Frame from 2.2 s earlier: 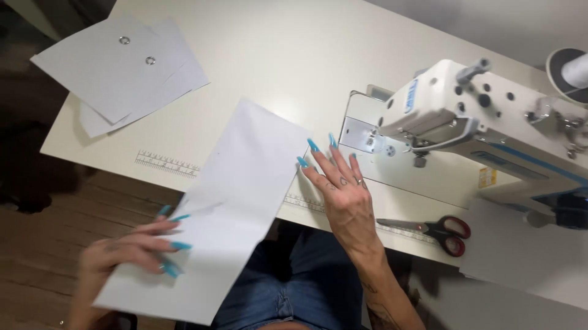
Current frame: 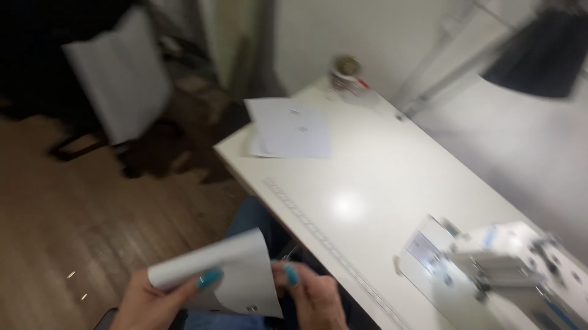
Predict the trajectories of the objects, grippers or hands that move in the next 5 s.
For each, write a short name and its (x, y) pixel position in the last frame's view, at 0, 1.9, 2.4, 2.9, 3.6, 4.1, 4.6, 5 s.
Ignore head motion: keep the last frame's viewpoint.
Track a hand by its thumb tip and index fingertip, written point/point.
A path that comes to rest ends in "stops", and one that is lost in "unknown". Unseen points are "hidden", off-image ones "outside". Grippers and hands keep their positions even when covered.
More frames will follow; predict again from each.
long plain white fabric strip: outside outside outside outside outside outside outside (342, 285)

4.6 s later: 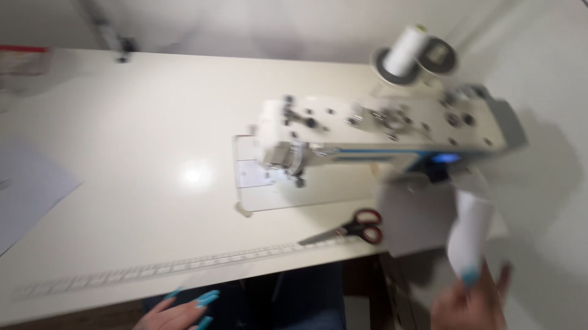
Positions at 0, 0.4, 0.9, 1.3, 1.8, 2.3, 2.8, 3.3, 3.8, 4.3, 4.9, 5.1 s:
long plain white fabric strip: (469, 229) (226, 265) (167, 265) (106, 265) (6, 266) (125, 269) (147, 258) (152, 246) stops
white fabric square with two eyelets: (9, 188) (9, 188) (9, 188) (9, 188) (9, 188) (9, 188) (9, 188) outside outside (219, 318) (229, 281) (225, 251)
red and black scissors: (350, 229) (350, 229) (350, 229) (350, 229) (350, 229) (350, 229) (356, 236) (343, 220) (355, 215) (361, 225) stops
left hand: (196, 329)/(205, 295) (147, 293)/(134, 279) unknown
right hand: (465, 272)/(471, 258) outside/(198, 300) (191, 279)/(214, 206) (147, 197)/(164, 148) (177, 295)/(160, 232) (234, 216)/(231, 199) (326, 247)/(335, 220) (335, 237)/(347, 215) (359, 232)/(366, 220) (260, 300)/(257, 266) (267, 284)/(262, 270) (275, 255)/(258, 255)

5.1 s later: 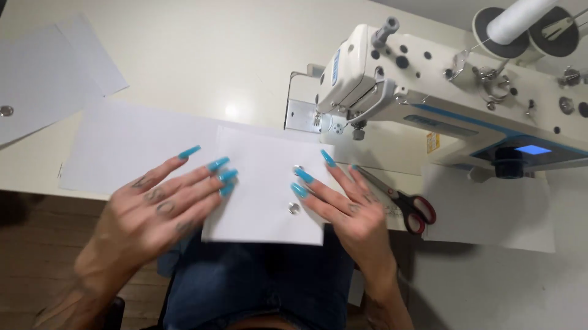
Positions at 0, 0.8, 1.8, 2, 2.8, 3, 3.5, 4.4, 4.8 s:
white fabric square with two eyelets: (266, 186) (265, 170) (262, 165) (256, 164) (261, 160) stops
left hand: (211, 205)/(223, 196) (213, 185)/(211, 141) (223, 171)/(202, 144) (218, 169)/(200, 142) (221, 175)/(197, 140) stops
right hand: (317, 203)/(301, 198) (327, 199)/(310, 183) (298, 210)/(292, 188) (297, 211)/(293, 185) (303, 204)/(300, 185) (319, 200)/(316, 179) (309, 209)/(302, 188) stops

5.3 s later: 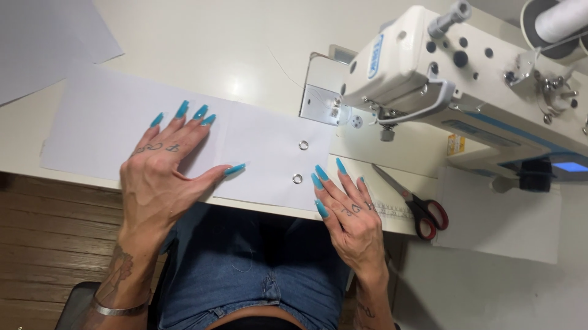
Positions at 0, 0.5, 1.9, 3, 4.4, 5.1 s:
long plain white fabric strip: (190, 139) (191, 146) (196, 143) (190, 168) (195, 167) (202, 155)
white fabric square with two eyelets: (274, 158) (273, 156) (284, 159) (270, 181) (269, 180) (281, 161)
left hand: (232, 167)/(207, 125) (229, 164)/(205, 122) (305, 214)/(315, 156) (266, 206)/(302, 179) (261, 201)/(301, 178) (270, 185)/(306, 155)
right hand: (323, 207)/(317, 187) (324, 208)/(316, 187) (318, 229)/(302, 234) (308, 227)/(300, 223) (309, 224)/(302, 224) (323, 204)/(317, 203)

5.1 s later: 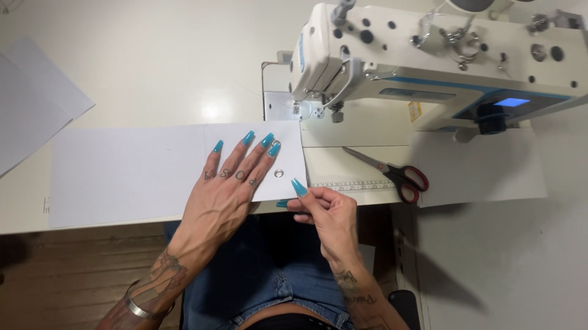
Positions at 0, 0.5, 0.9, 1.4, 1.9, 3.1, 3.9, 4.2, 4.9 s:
long plain white fabric strip: (179, 174) (182, 165) (179, 157) (186, 145) (187, 142) (185, 159) (180, 177) (177, 176) (172, 169)
white fabric square with two eyelets: (253, 163) (255, 154) (253, 151) (254, 144) (257, 139) (258, 151) (254, 166) (253, 165) (250, 159)
left hand: (248, 186)/(272, 151) (252, 176)/(275, 141) (251, 179)/(275, 140) (257, 169)/(281, 126) (255, 166)/(280, 125) (267, 187)/(291, 165) (268, 198)/(289, 174) (267, 196)/(288, 173) (265, 192)/(286, 171)
right hand: (301, 192)/(297, 193) (302, 183)/(301, 187) (302, 184)/(300, 190) (301, 181)/(300, 189) (303, 174)/(300, 181) (303, 181)/(299, 186) (292, 236)/(296, 206) (288, 237)/(297, 207) (281, 233)/(293, 200)

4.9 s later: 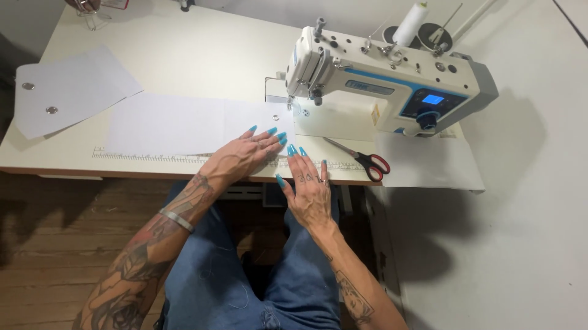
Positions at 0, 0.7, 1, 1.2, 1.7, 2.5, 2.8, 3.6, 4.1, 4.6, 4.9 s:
long plain white fabric strip: (202, 126) (198, 118) (200, 115) (202, 109) (203, 101) (207, 86) (206, 80) (205, 64) (207, 67) (211, 70) (203, 99)
white fabric square with two eyelets: (258, 126) (254, 117) (256, 113) (256, 109) (256, 101) (258, 89) (256, 84) (255, 71) (257, 71) (257, 72) (252, 92)
left hand: (266, 158)/(283, 144) (265, 151)/(281, 138) (267, 146)/(281, 133) (267, 143)/(281, 130) (266, 134)/(281, 122) (260, 117)/(281, 110) (258, 109)/(280, 106) (260, 100)/(276, 96) (258, 101)/(277, 90) (260, 102)/(279, 91) (273, 118)/(279, 99)
right hand: (278, 181)/(289, 156) (277, 176)/(288, 148) (277, 171)/(288, 143) (278, 167)/(289, 139) (278, 158)/(289, 131) (276, 143)/(288, 118) (276, 153)/(284, 129) (274, 156)/(281, 130) (275, 152)/(285, 123) (283, 156)/(292, 126) (318, 152)/(327, 122)

